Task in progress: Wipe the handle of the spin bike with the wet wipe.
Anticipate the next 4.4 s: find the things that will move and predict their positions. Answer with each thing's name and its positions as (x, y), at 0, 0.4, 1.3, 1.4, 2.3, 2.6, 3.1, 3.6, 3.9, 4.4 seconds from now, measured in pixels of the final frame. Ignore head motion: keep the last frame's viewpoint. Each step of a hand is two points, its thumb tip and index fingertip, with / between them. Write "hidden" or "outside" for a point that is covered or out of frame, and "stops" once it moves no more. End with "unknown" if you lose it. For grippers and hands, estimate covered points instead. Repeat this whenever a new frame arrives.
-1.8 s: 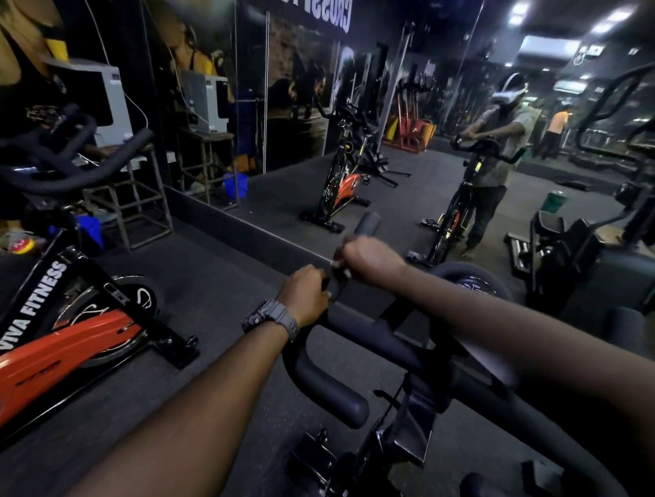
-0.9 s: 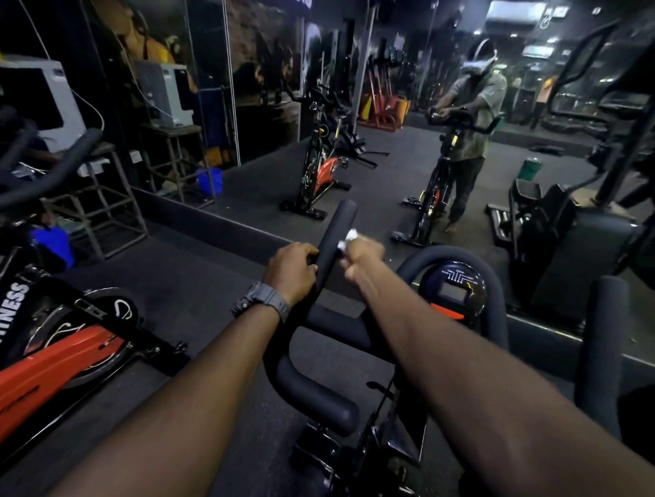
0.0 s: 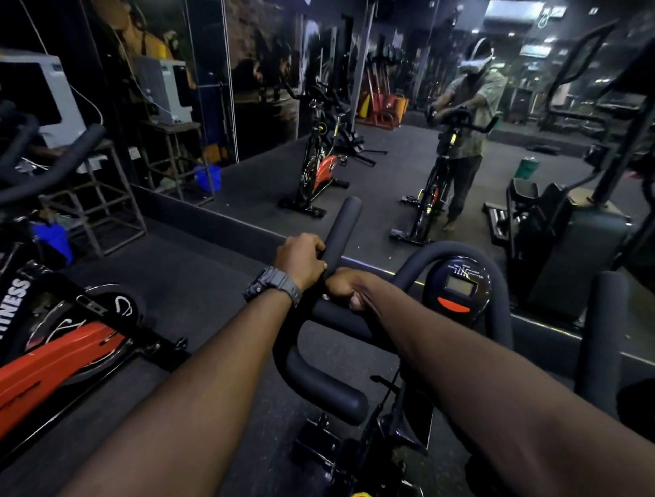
white wet wipe: (353, 299) (363, 211) (301, 276) (290, 301) (278, 355) (308, 358) (358, 400) (319, 384) (343, 405) (313, 375)
left hand: (323, 263)/(324, 248) (321, 260)/(325, 244) (288, 305)/(291, 307) (276, 313)/(282, 321) (264, 353)/(279, 347) (296, 368)/(286, 347) (330, 397)/(317, 368) (313, 428)/(314, 371) (309, 424)/(298, 364) (314, 424)/(308, 372)
right hand: (329, 291)/(320, 297) (363, 218)/(354, 210) (304, 284)/(301, 282) (294, 311)/(283, 308) (295, 352)/(277, 356) (318, 355)/(312, 355) (357, 403)/(346, 401) (334, 379)/(325, 376) (331, 385)/(328, 374) (316, 368)/(306, 370)

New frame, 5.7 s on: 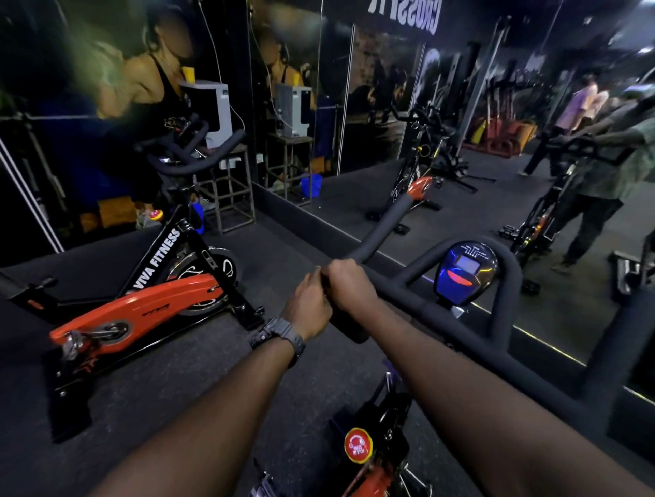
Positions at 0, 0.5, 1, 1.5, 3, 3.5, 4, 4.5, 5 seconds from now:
white wet wipe: hidden hidden (394, 285) (400, 286) (402, 361) (398, 360) (398, 354) (271, 248) outside
left hand: (321, 294)/(322, 268) (373, 282)/(373, 283) (386, 294)/(387, 283) (391, 303)/(395, 279) (392, 349)/(393, 319) (386, 354)/(396, 327) (381, 348)/(383, 324) (237, 283)/(235, 248) outside
right hand: (335, 277)/(332, 279) (390, 275)/(396, 267) (405, 278)/(410, 269) (416, 277)/(412, 274) (418, 342)/(415, 332) (412, 348)/(411, 342) (398, 361)/(405, 348) (266, 253)/(271, 245) outside

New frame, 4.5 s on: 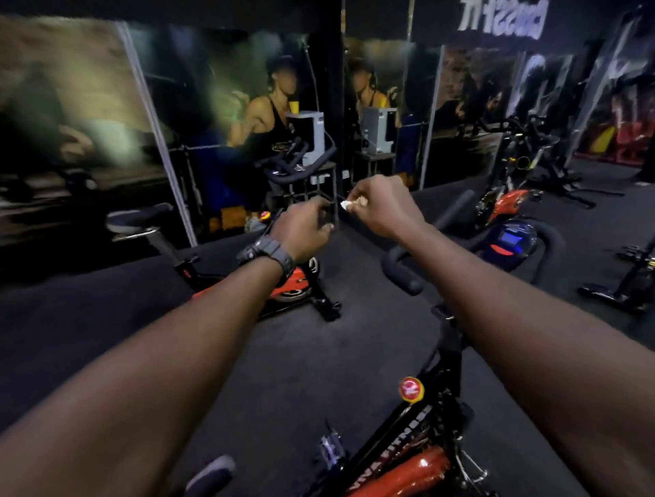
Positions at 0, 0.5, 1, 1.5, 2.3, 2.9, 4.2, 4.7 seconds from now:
white wet wipe: (350, 205) (172, 407) (114, 488) outside outside hidden (225, 455) (202, 473)
left hand: (329, 227)/(329, 208) (127, 409)/(130, 395) outside outside outside outside outside/(178, 479) outside
right hand: (347, 207)/(350, 204) (172, 423)/(173, 421) outside outside outside outside (229, 456)/(218, 455) (202, 484)/(188, 484)

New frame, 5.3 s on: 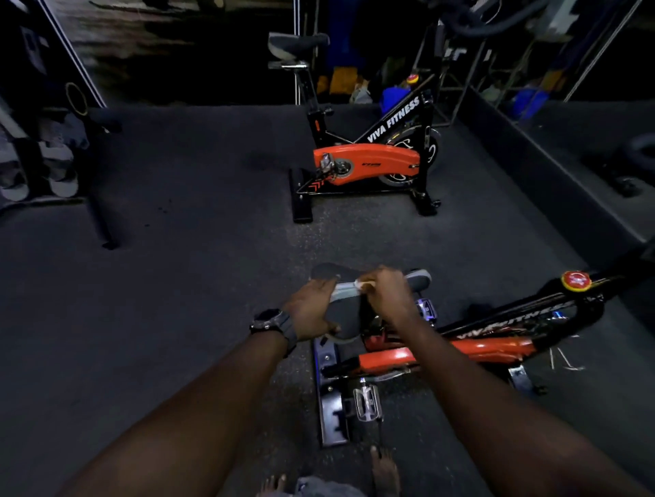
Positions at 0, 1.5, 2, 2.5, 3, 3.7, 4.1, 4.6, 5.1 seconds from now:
white wet wipe: (362, 285) hidden (326, 273) outside outside outside outside outside outside
left hand: (336, 327)/(334, 277) (314, 313)/(326, 282) (301, 269)/(310, 250) (183, 1)/outside outside outside outside outside outside
right hand: (361, 296)/(355, 292) (340, 288)/(341, 287) (324, 262)/(326, 258) outside outside outside outside outside (520, 1)/outside

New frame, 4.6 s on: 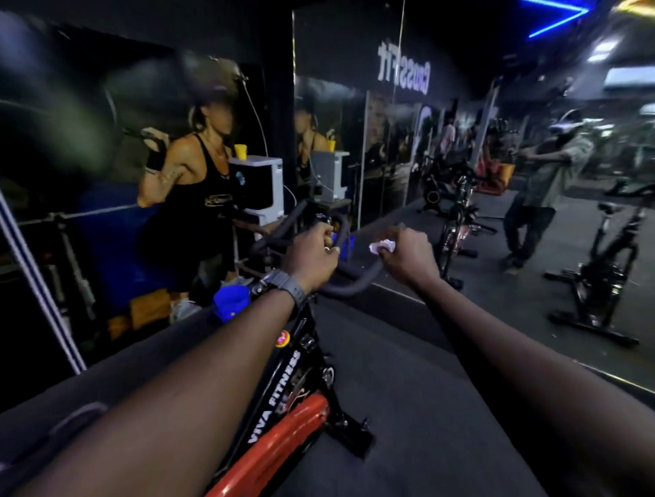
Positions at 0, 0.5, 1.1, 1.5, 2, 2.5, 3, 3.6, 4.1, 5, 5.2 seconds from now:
white wet wipe: (382, 247) (402, 245) (387, 238) (393, 233) (391, 234) (389, 235) (387, 236) (390, 234) (392, 233) (383, 272) (380, 278)
left hand: (338, 250)/(335, 234) (369, 249)/(368, 237) (366, 264)/(371, 260) (373, 273)/(368, 256) (372, 275)/(367, 258) (374, 275)/(369, 258) (374, 274)/(367, 255) (373, 273)/(367, 253) (374, 270)/(374, 263) stops
right hand: (381, 248)/(383, 249) (403, 252)/(398, 249) (391, 235)/(395, 235) (397, 231)/(400, 230) (382, 253)/(384, 252) (386, 252)/(385, 249) (385, 249)/(385, 248) (386, 241)/(387, 245) (398, 236)/(397, 231) (375, 277)/(375, 270) (369, 282)/(371, 273)

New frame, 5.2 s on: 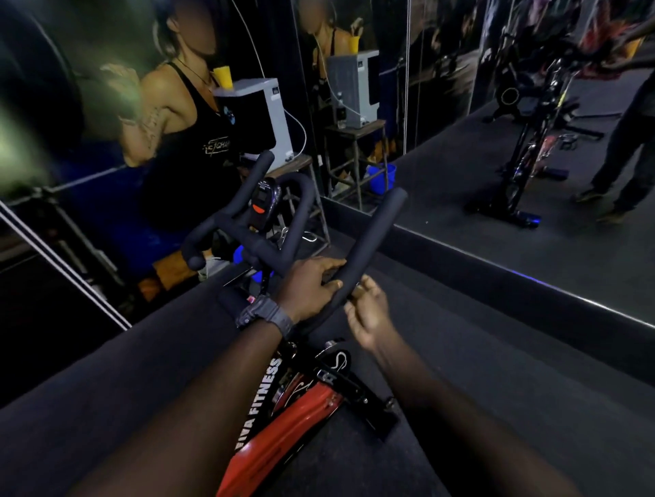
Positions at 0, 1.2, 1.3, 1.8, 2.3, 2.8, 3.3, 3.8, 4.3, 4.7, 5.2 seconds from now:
white wet wipe: (358, 288) (305, 307) (318, 289) (311, 296) (323, 278) (314, 271) (317, 264) (312, 273) (320, 282) (321, 294) (313, 292)
left hand: (338, 282)/(342, 262) (296, 304)/(306, 289) (300, 303)/(310, 288) (316, 301)/(315, 292) (318, 292)/(315, 285) (319, 284)/(313, 276) (309, 268)/(310, 265) (301, 265)/(304, 269) (321, 286)/(313, 287) (307, 295)/(299, 294) (297, 304)/(303, 293)
right hand: (340, 295)/(341, 283) (309, 305)/(311, 306) (317, 295)/(320, 298) (317, 289)/(318, 286) (337, 273)/(341, 254) (311, 267)/(315, 273) (319, 269)/(318, 269) (315, 291)/(321, 271) (331, 290)/(325, 280) (342, 292)/(334, 291) (314, 299)/(315, 291)

